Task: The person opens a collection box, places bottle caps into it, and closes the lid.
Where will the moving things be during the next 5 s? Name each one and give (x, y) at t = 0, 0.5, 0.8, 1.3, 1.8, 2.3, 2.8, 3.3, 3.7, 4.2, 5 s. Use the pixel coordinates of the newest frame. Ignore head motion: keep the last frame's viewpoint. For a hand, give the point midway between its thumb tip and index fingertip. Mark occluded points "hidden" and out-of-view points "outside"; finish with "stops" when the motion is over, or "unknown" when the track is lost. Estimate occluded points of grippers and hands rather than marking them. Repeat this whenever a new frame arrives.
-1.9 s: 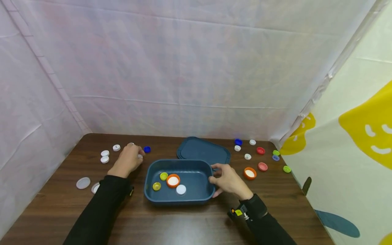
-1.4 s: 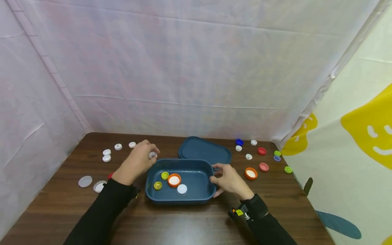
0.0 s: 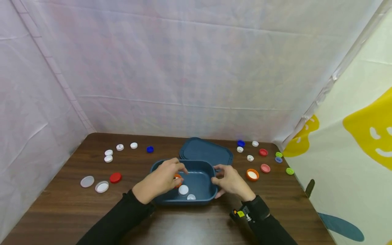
small white bottle cap: (134, 146) (134, 146) (134, 146) (134, 146) (134, 146) (135, 149) (135, 152) (142, 150) (159, 153) (182, 173) (192, 181)
left hand: (183, 177) (170, 159) (159, 152) (142, 144) (139, 145) (137, 149) (137, 153) (145, 149) (162, 155) (184, 176) (185, 171)

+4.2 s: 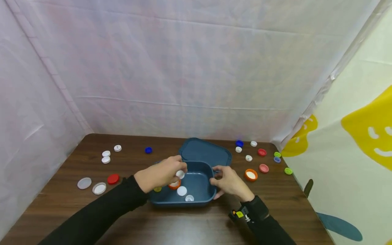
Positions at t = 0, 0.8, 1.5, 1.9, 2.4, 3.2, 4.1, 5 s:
small white bottle cap: (180, 174) (190, 182) stops
blue bottle cap: (148, 150) (148, 150) (148, 150) (148, 150) (147, 150) (146, 153) (165, 152) (187, 182)
left hand: (182, 177) (183, 172) (164, 151) (157, 150) (151, 154) (147, 155) (169, 156) (189, 187)

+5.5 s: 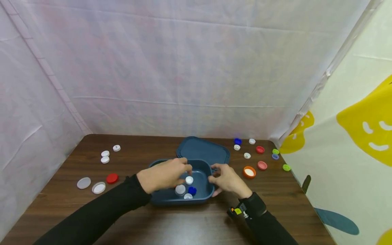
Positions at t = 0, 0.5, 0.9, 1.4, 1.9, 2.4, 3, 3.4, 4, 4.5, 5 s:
white bottle cap with printed mark: (116, 148) (116, 148) (116, 148) hidden hidden hidden hidden hidden (120, 151) (135, 151) (159, 171)
left hand: (187, 179) (177, 168) (167, 157) (151, 146) (136, 143) (125, 145) (120, 150) (118, 151) (120, 151) (138, 152) (162, 175)

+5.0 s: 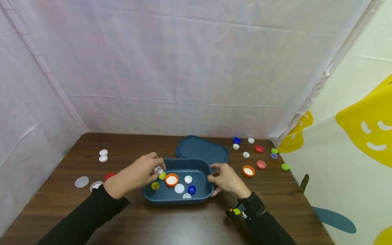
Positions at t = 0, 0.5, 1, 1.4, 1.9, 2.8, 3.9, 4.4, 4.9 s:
white bottle cap with printed mark: (158, 170) (170, 187) (168, 195) stops
white bottle cap: (104, 152) (104, 152) (104, 152) (104, 152) (104, 152) (104, 152) (110, 153) (123, 151) (150, 158)
left hand: (161, 174) (173, 189) (172, 185) (165, 174) (134, 153) (103, 151) (109, 154) (122, 152) (150, 161)

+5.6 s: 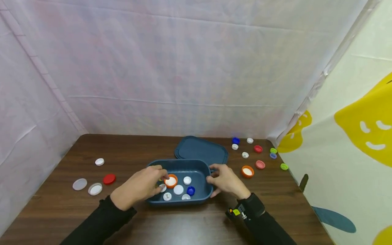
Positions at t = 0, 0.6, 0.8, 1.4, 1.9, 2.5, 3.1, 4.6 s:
white bottle cap: (99, 161) (99, 161) (99, 161) hidden hidden (105, 163) (105, 163) (142, 160)
left hand: (165, 186) (157, 173) (153, 168) (129, 158) (113, 158) (105, 161) (105, 162) (145, 162)

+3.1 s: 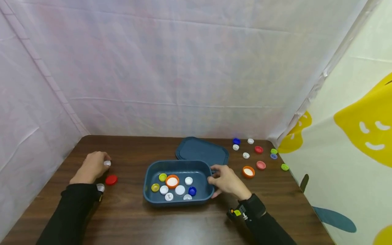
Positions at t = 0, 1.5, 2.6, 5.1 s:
white bottle cap: (107, 163) (143, 160) (172, 191) (172, 191)
left hand: (107, 162) (147, 163) (172, 186) (87, 177)

